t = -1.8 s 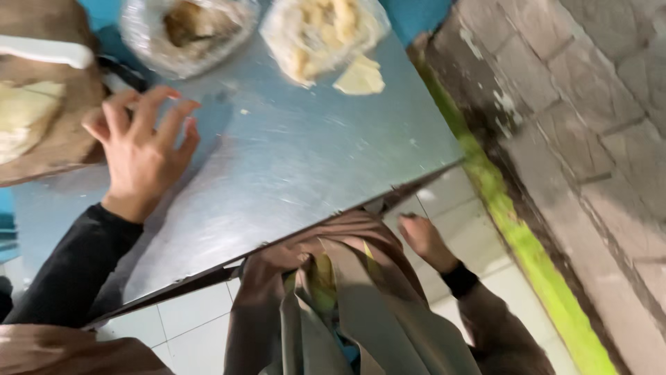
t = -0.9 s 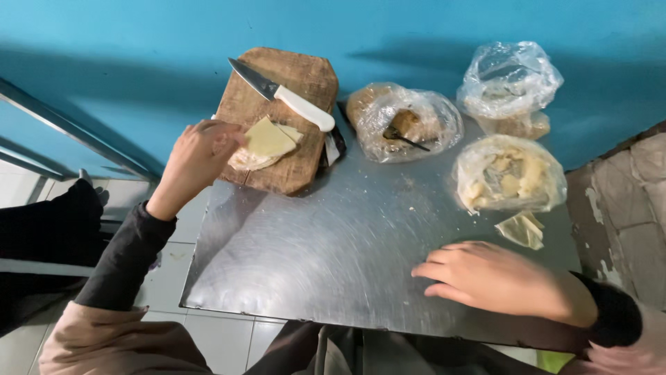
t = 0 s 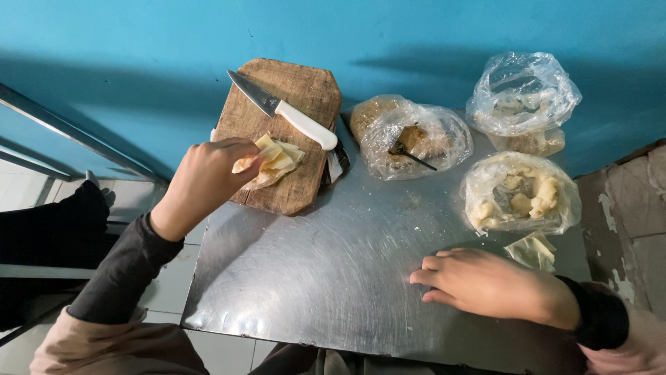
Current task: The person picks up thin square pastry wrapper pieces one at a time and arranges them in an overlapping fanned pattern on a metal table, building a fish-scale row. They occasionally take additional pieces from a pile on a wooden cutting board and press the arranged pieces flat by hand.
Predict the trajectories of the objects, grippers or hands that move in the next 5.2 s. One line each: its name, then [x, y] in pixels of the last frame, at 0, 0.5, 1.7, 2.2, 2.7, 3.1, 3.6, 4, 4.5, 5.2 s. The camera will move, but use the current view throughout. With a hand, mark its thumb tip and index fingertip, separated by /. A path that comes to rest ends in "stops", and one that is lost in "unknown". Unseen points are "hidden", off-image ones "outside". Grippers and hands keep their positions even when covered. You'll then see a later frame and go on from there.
small stack of pastry wrappers: [266, 157] [263, 168] [266, 183] [435, 293] [446, 296] [444, 300] [436, 312] [439, 307] [441, 300] [452, 287]
left hand: [258, 163]/[254, 156] [247, 183]/[246, 174] [256, 235]/[237, 234] [439, 271]/[489, 271] [488, 269]/[556, 308] [481, 286]/[538, 327] [482, 314]/[514, 333] [478, 302]/[512, 317] [473, 295]/[506, 306] [481, 302]/[506, 287]
right hand: [428, 299]/[416, 277] [416, 317]/[401, 295] [445, 340]/[425, 298] [513, 337]/[490, 305] [544, 344]/[548, 316] [519, 360]/[512, 341] [501, 351]/[508, 340] [493, 349]/[502, 327] [494, 324]/[498, 303] [526, 287]/[516, 281]

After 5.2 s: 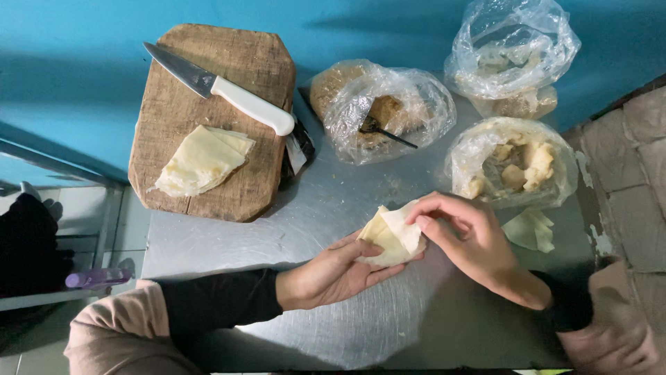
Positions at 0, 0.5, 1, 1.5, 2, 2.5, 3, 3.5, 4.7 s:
small stack of pastry wrappers: [385, 244] [412, 265] [427, 286] [417, 245] [402, 243] [422, 250] [422, 247] [443, 243] [452, 269]
thin pastry wrapper piece: [406, 223] [412, 184] [392, 201] [431, 176] stops
thin pastry wrapper piece: hidden hidden hidden hidden hidden hidden [423, 219] [458, 202] [410, 202]
left hand: [375, 245]/[405, 228] [393, 274]/[431, 249] [407, 295]/[450, 272] [388, 206]/[440, 224] [391, 209]/[439, 233] [407, 244]/[440, 237] [415, 226]/[446, 230] [430, 232]/[459, 228] [434, 262]/[455, 255]
right hand: [420, 223]/[410, 219] [446, 194]/[444, 178] [419, 214]/[419, 195] [438, 195]/[430, 179] [409, 262]/[405, 244] [423, 239]/[412, 215] [439, 243]/[419, 200] [476, 201]/[475, 186] [435, 211]/[428, 196]

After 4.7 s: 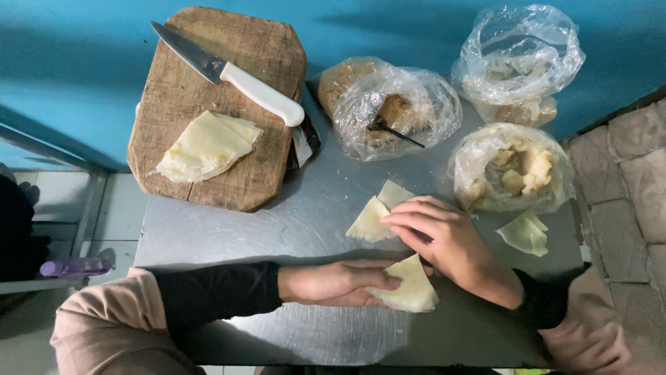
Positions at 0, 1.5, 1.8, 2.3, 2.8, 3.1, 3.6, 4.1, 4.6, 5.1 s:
small stack of pastry wrappers: [408, 288] [417, 287] [419, 287] [422, 287] [428, 290] [433, 290] [432, 288] [429, 278] [407, 275] [414, 281]
thin pastry wrapper piece: [371, 221] [397, 215] [399, 213] [401, 214] [412, 216] [416, 216] [420, 215] [428, 229] stops
left hand: [391, 281]/[414, 273] [396, 279]/[419, 271] [403, 281]/[431, 273] [402, 280]/[428, 274] [412, 286]/[444, 274] [421, 288]/[453, 273] [418, 281]/[448, 269] [406, 238]/[448, 258] [389, 226]/[439, 264] [405, 244]/[445, 263]
right hand: [396, 230]/[389, 215] [418, 216]/[416, 202] [420, 215]/[419, 205] [421, 218]/[419, 207] [447, 205]/[445, 192] [447, 214]/[445, 203] [447, 218]/[444, 206] [454, 232]/[448, 219] [404, 302]/[417, 271] [428, 265]/[429, 256]

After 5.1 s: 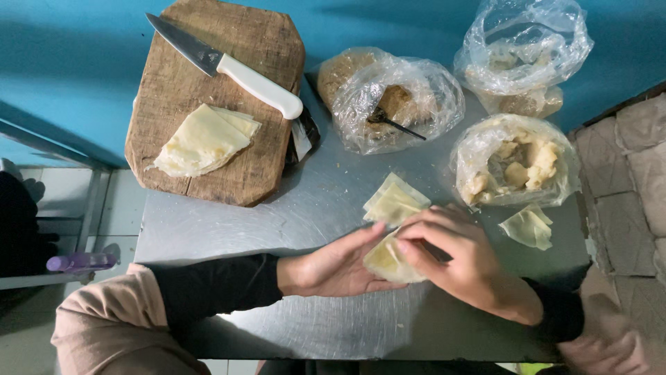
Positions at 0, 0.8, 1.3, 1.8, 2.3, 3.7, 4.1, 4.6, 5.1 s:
small stack of pastry wrappers: [389, 262] [409, 266] [414, 270] [414, 281] [414, 293] [421, 284] [424, 284] [421, 266] [411, 256]
thin pastry wrapper piece: [402, 253] [419, 237] [448, 207] [421, 203] [394, 216] [404, 223] [405, 220] [418, 208] [418, 208]
left hand: [380, 225]/[422, 245] [393, 264]/[417, 251] [401, 274]/[428, 259] [400, 291]/[432, 275] [395, 303]/[425, 287] [403, 293]/[428, 277] [406, 293]/[430, 277] [400, 236]/[440, 252] [396, 217]/[440, 249]
right hand: [402, 246]/[403, 237] [427, 224]/[425, 219] [467, 192]/[465, 180] [443, 213]/[434, 196] [408, 218]/[408, 211] [418, 244]/[424, 232] [419, 239]/[425, 232] [446, 233]/[438, 214] [417, 272]/[425, 245]

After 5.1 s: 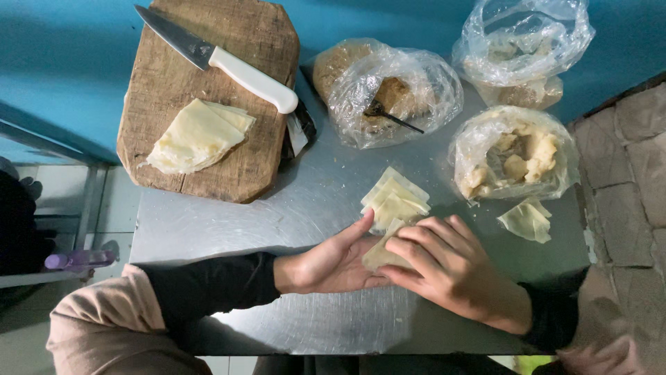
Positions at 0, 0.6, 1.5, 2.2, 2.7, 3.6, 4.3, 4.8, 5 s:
small stack of pastry wrappers: [382, 253] [403, 260] [402, 279] [408, 288] [402, 259] [396, 243] stops
thin pastry wrapper piece: hidden [425, 219] [374, 222] [385, 221] [405, 207] stops
left hand: [368, 214]/[414, 245] [394, 258]/[425, 248] [391, 282]/[420, 270] [390, 285]/[428, 280] [364, 205]/[421, 246] [368, 200]/[424, 229] [397, 276]/[416, 251] [393, 250]/[415, 241] [397, 268]/[416, 248]
right hand: [385, 270]/[392, 242] [438, 217]/[432, 196] [403, 237]/[400, 225] [418, 250]/[406, 229] [442, 265]/[426, 234] [439, 268]/[424, 247] [429, 259]/[402, 233] [421, 259]/[402, 236] [423, 247]/[414, 234]

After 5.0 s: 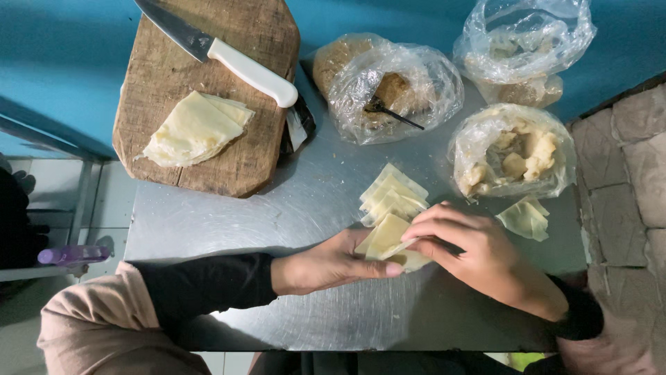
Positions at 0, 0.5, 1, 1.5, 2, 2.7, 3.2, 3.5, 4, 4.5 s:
small stack of pastry wrappers: [388, 243] [395, 257] [398, 255] [383, 246] [376, 236] [362, 220] [374, 222] [374, 221] [376, 222] [371, 231]
thin pastry wrapper piece: [400, 246] [396, 234] [399, 227] [394, 235] [396, 235] [398, 212] [405, 228] [405, 227] [407, 227] [409, 219]
left hand: [391, 269]/[410, 248] [385, 238]/[409, 246] [386, 240]/[409, 240] [383, 233]/[410, 238] [392, 249]/[409, 241] [382, 240]/[390, 222] [392, 240]/[398, 224] [392, 238]/[394, 224] [396, 238]/[394, 226] [384, 245]/[393, 227]
right hand: [417, 247]/[408, 234] [416, 250]/[413, 231] [422, 238]/[420, 229] [418, 259]/[409, 240] [417, 263]/[407, 231] [401, 258]/[409, 238] [406, 248]/[415, 234] [405, 247]/[413, 233] [409, 249]/[412, 233] [412, 229]/[431, 208]

